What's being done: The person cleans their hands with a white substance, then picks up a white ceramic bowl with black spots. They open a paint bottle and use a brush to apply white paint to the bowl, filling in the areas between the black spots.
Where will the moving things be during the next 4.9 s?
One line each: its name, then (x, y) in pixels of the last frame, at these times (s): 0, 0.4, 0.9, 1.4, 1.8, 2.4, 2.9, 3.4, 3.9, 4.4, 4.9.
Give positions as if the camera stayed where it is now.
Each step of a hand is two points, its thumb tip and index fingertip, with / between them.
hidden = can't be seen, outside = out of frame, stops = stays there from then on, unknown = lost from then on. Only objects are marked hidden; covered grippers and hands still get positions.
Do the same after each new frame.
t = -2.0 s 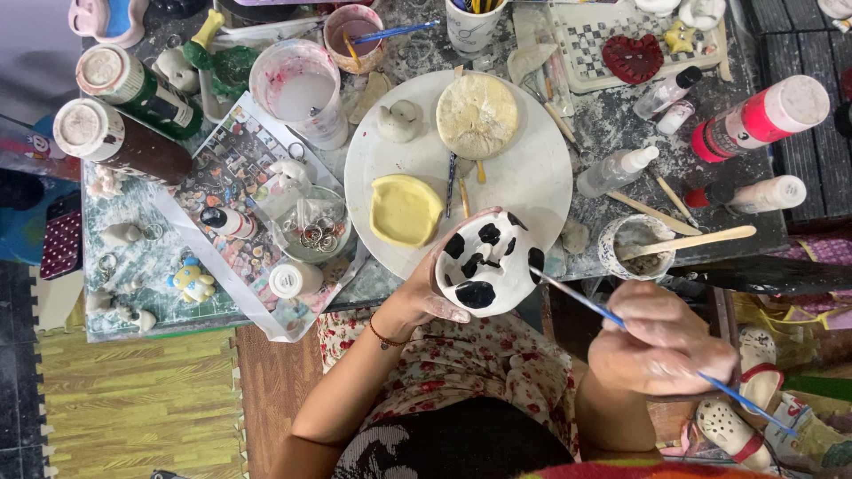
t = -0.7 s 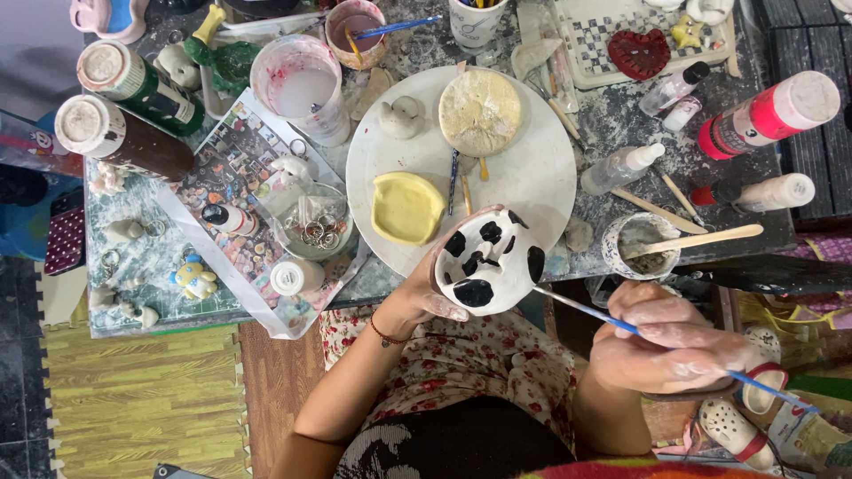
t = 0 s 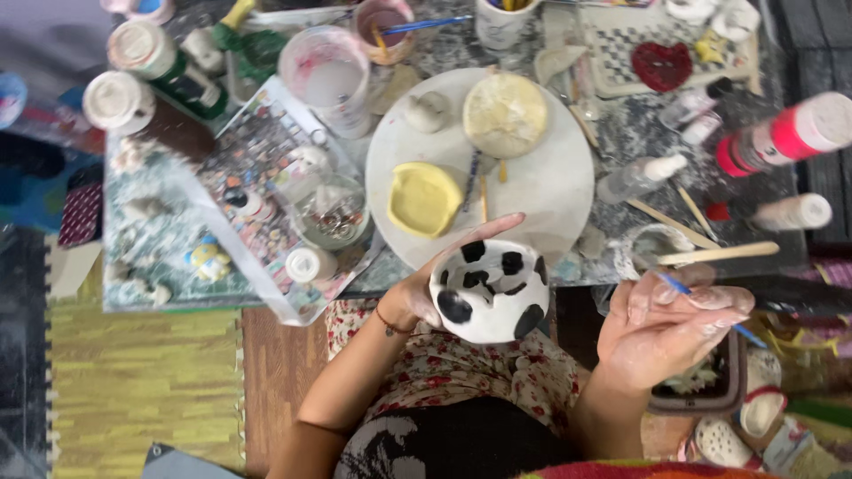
white ceramic bowl with black spots: (489, 290) (454, 252) (458, 253) (461, 255) (463, 253) (465, 255) (466, 254) (466, 241) (466, 243) (288, 280) (244, 278)
blue-handled paintbrush: (706, 306) (638, 290) (608, 309) (608, 286) (615, 346) (582, 367) (590, 363) (580, 357) (624, 311) (510, 256) (322, 245)
left hand: (432, 320)/(517, 221) (403, 289)/(458, 180) (413, 294)/(457, 186) (416, 296)/(464, 192) (424, 297)/(463, 191) (426, 297)/(465, 194) (424, 298)/(468, 195) (445, 296)/(449, 188) (442, 298)/(446, 193) (244, 336)/(263, 236) (212, 328)/(214, 264)
right hand: (736, 313)/(689, 305) (651, 295)/(635, 286) (624, 309)/(616, 292) (605, 285)/(604, 278) (615, 334)/(610, 315) (575, 363)/(585, 350) (597, 366)/(600, 345) (588, 368)/(592, 349) (633, 308)/(630, 301) (495, 247)/(496, 235) (301, 274)/(316, 262)

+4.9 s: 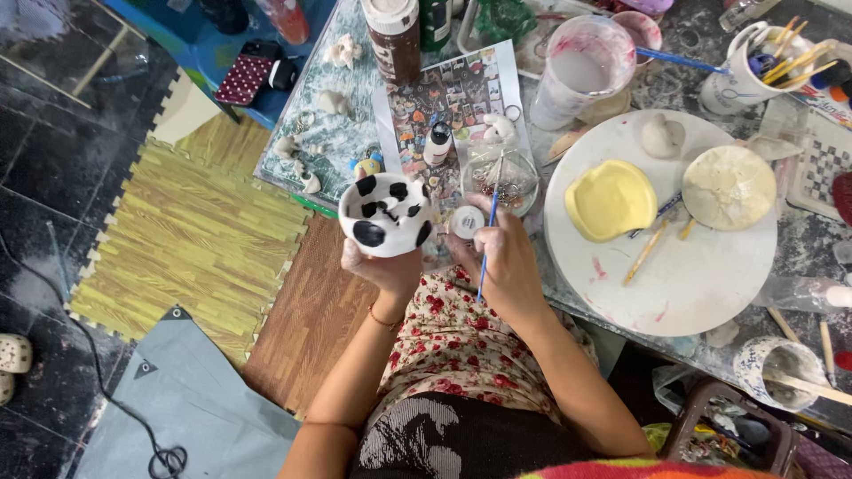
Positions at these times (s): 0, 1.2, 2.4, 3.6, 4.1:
white ceramic bowl with black spots: (387, 214) (426, 209) stops
blue-handled paintbrush: (491, 226) (576, 283) (536, 258) (573, 274) (561, 291)
small white paint jar: (469, 229) (453, 241) stops
round white paint jar lid: (467, 221) (557, 278) stops
left hand: (347, 244)/(364, 188) (397, 248)/(439, 209) (396, 250)/(420, 211) (409, 250)/(390, 205) (425, 241)/(379, 195)
right hand: (451, 240)/(482, 239) (572, 278)/(596, 273) (515, 249)/(523, 248) (580, 270)/(583, 271) (560, 292)/(568, 278)

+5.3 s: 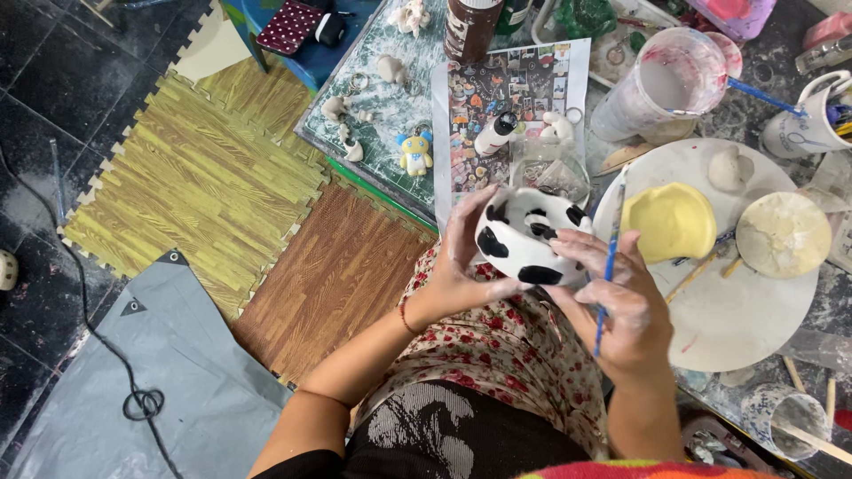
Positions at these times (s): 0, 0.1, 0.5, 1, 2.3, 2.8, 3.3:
white ceramic bowl with black spots: (532, 237) (535, 245) (537, 264) (514, 264) (504, 265) (509, 263) (515, 269)
blue-handled paintbrush: (611, 259) (615, 264) (617, 287) (698, 368) (653, 371) (644, 364) (682, 376)
left hand: (522, 290)/(490, 189) (515, 277)/(487, 184) (513, 283)/(512, 243) (495, 282)/(487, 248) (470, 291)/(491, 268) (476, 286)/(496, 267) (475, 291)/(502, 272)
right hand: (543, 286)/(583, 298) (551, 292)/(603, 293) (561, 312)/(599, 323) (649, 392)/(649, 370) (667, 369)/(665, 352) (645, 359)/(648, 341) (699, 365)/(702, 341)

